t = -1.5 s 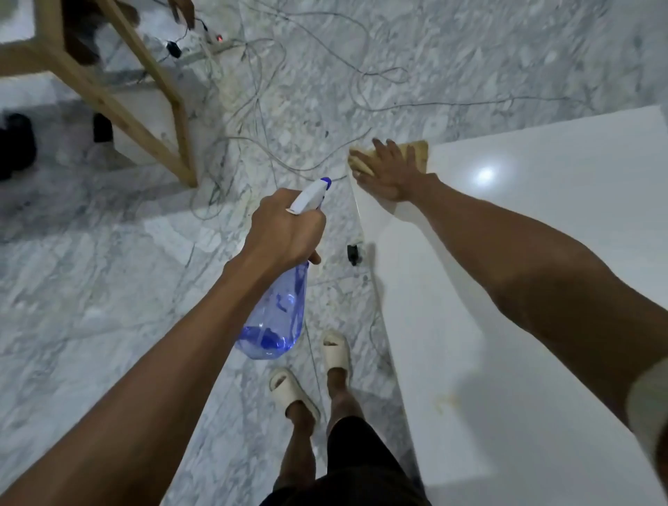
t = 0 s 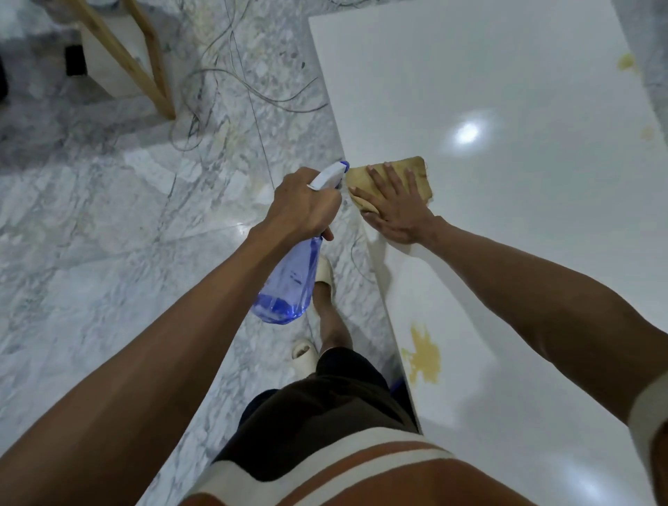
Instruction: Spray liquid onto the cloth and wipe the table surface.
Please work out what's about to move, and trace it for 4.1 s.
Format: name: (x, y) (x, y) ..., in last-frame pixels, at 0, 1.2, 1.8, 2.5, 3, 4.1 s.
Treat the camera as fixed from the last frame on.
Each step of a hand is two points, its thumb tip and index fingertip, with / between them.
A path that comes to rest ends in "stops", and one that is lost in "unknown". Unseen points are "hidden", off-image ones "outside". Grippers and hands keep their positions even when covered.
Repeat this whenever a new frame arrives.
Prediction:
blue spray bottle: (294, 261) outside outside outside outside outside
tan folded cloth: (389, 185) (455, 427) outside outside outside outside
left hand: (324, 202)/(323, 211) (422, 487)/(423, 470) outside outside outside outside
right hand: (366, 210)/(358, 190) (429, 457)/(415, 420) outside outside outside outside/(355, 502)

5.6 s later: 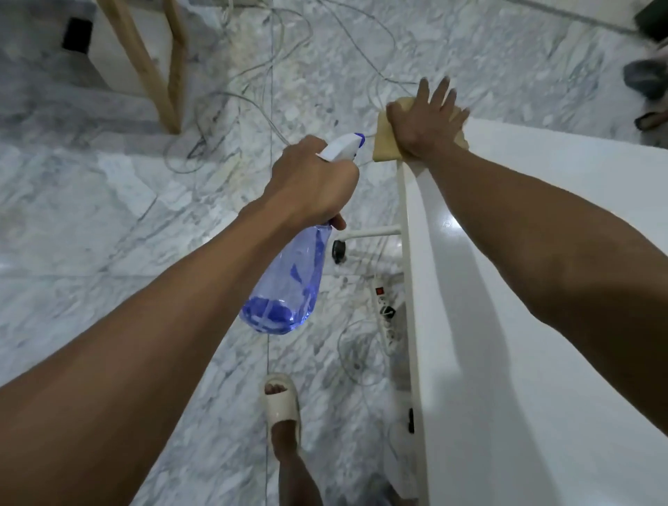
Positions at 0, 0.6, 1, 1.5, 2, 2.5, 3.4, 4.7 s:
blue spray bottle: (295, 256) (312, 339) (303, 483) outside outside outside outside hidden
tan folded cloth: (409, 134) (412, 186) (420, 290) (429, 413) outside outside outside outside
left hand: (340, 176)/(341, 183) (356, 254)/(355, 253) (353, 405)/(356, 392) outside/(359, 505) outside outside outside unknown
right hand: (392, 105)/(430, 85) (393, 167)/(437, 132) (403, 273)/(449, 235) (412, 397)/(461, 358) outside outside outside unknown

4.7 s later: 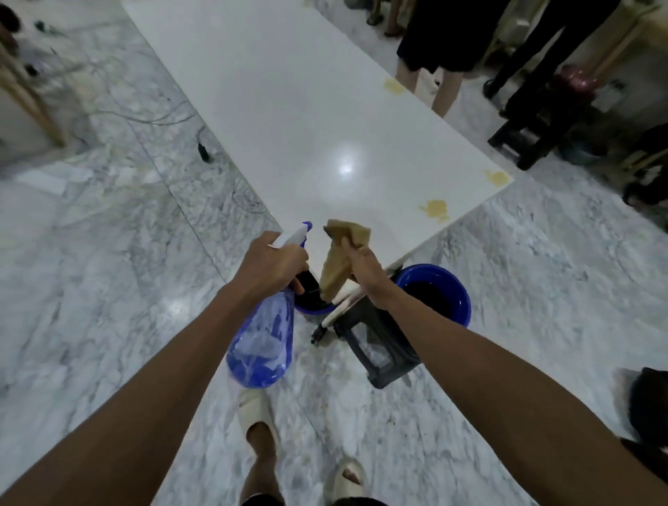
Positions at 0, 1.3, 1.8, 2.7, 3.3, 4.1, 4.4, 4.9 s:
blue spray bottle: (266, 323) (409, 148) (432, 141) (395, 159) (335, 190) (228, 237) (274, 226) (374, 210)
tan folded cloth: (340, 256) (474, 145) (527, 131) (475, 185) (413, 224) (309, 275) (374, 267) (473, 234)
left hand: (299, 256)/(297, 268) (461, 127)/(452, 133) (478, 117)/(467, 130) (433, 144)/(437, 152) (375, 176)/(376, 184) (278, 225)/(286, 236) (323, 217)/(334, 227) (434, 206)/(424, 210)
right hand: (342, 244)/(336, 244) (508, 130)/(475, 133) (523, 129)/(523, 135) (455, 181)/(468, 173) (391, 218)/(405, 207) (326, 260)/(329, 258) (411, 280)/(390, 258) (516, 243)/(482, 222)

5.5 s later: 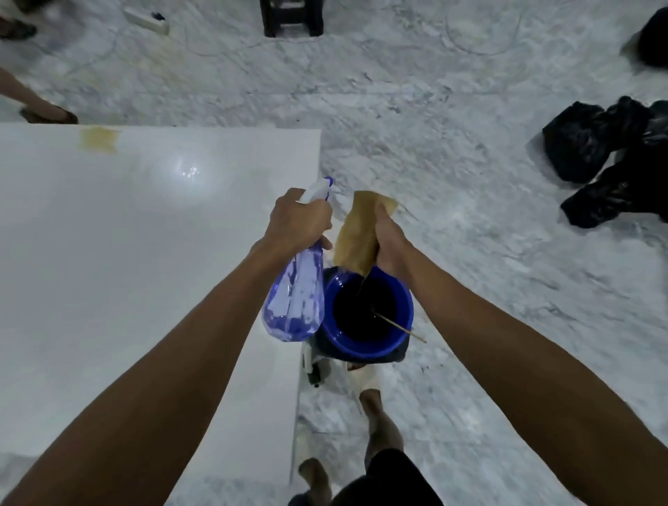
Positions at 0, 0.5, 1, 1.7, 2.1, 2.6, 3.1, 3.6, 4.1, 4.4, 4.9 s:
blue spray bottle: (297, 276) (279, 221) (275, 256) (275, 423) outside outside outside outside (306, 502) (281, 355) (353, 105)
tan folded cloth: (360, 232) (303, 133) (308, 157) (296, 263) (281, 346) (273, 424) outside (447, 498) (291, 294) (267, 184) (299, 24)
left hand: (325, 209)/(326, 217) (295, 170)/(302, 169) (289, 207)/(301, 208) (290, 371)/(295, 358) (271, 490)/(281, 468) outside outside outside (255, 405)/(267, 386) (231, 236)/(241, 232) (308, 4)/(291, 1)
right hand: (377, 199)/(355, 218) (280, 162)/(285, 140) (276, 189)/(275, 173) (266, 304)/(264, 275) (253, 392)/(248, 365) (240, 484)/(232, 450) outside (483, 467)/(408, 470) (284, 232)/(259, 279) (254, 112)/(229, 159) outside/(267, 11)

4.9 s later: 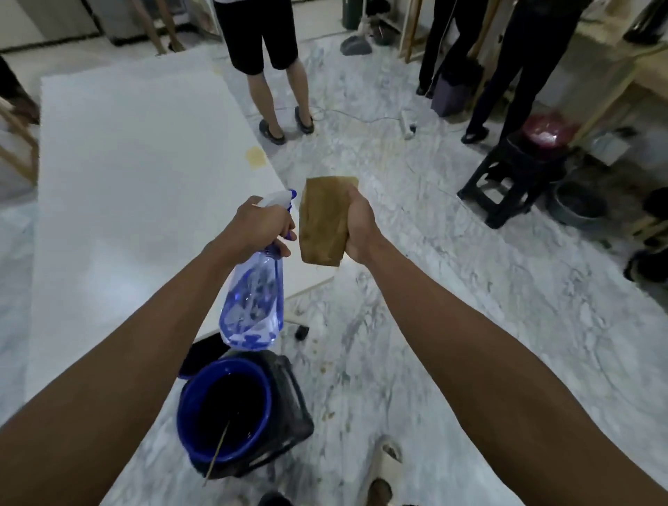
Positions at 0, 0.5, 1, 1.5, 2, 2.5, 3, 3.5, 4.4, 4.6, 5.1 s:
blue spray bottle: (256, 286) (315, 193) (295, 102) (249, 47) (210, 42) (195, 44) (187, 56) (191, 69) (219, 115) (229, 131) (239, 171)
tan folded cloth: (326, 220) (351, 148) (313, 73) (257, 31) (214, 24) (202, 39) (197, 50) (202, 60) (223, 101) (230, 112) (247, 143)
left hand: (286, 221)/(293, 211) (326, 145)/(333, 135) (296, 68)/(301, 70) (244, 24)/(249, 23) (207, 18)/(208, 23) (185, 24)/(188, 30) (180, 35)/(182, 47) (186, 48)/(188, 50) (212, 90)/(214, 96) (219, 105)/(219, 112) (232, 141)/(232, 147)
right hand: (347, 187)/(318, 199) (363, 117)/(341, 132) (317, 49)/(305, 65) (259, 10)/(247, 23) (215, 9)/(206, 16) (195, 24)/(196, 36) (188, 57)/(183, 54) (194, 68)/(189, 61) (214, 111)/(209, 105) (219, 121)/(214, 115) (236, 154)/(230, 146)

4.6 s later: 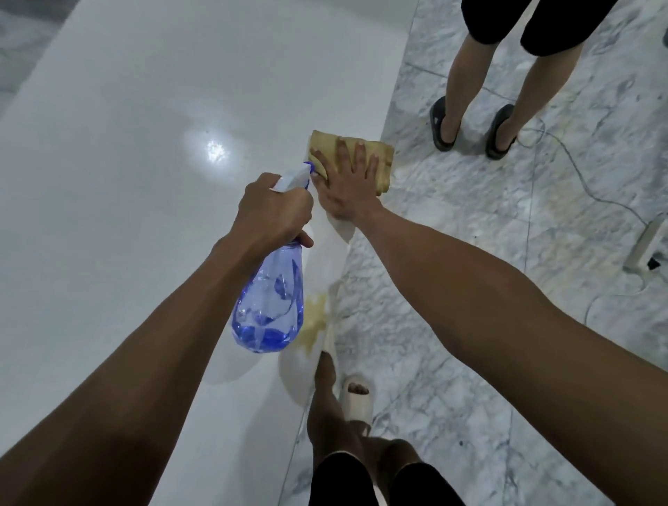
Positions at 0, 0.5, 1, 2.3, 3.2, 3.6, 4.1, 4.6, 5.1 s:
blue spray bottle: (272, 276) (193, 439) outside outside outside (354, 421) (396, 120) (412, 11) (396, 34)
tan folded cloth: (351, 161) (319, 270) (282, 389) outside outside (473, 248) (438, 109) outside outside
left hand: (295, 205)/(294, 206) (224, 367)/(233, 350) outside outside outside (422, 312)/(431, 337) (451, 38)/(432, 62) outside outside
right hand: (317, 174)/(321, 149) (282, 284)/(289, 252) (240, 406)/(250, 366) outside outside (553, 201)/(466, 209) (464, 59)/(426, 100) outside outside

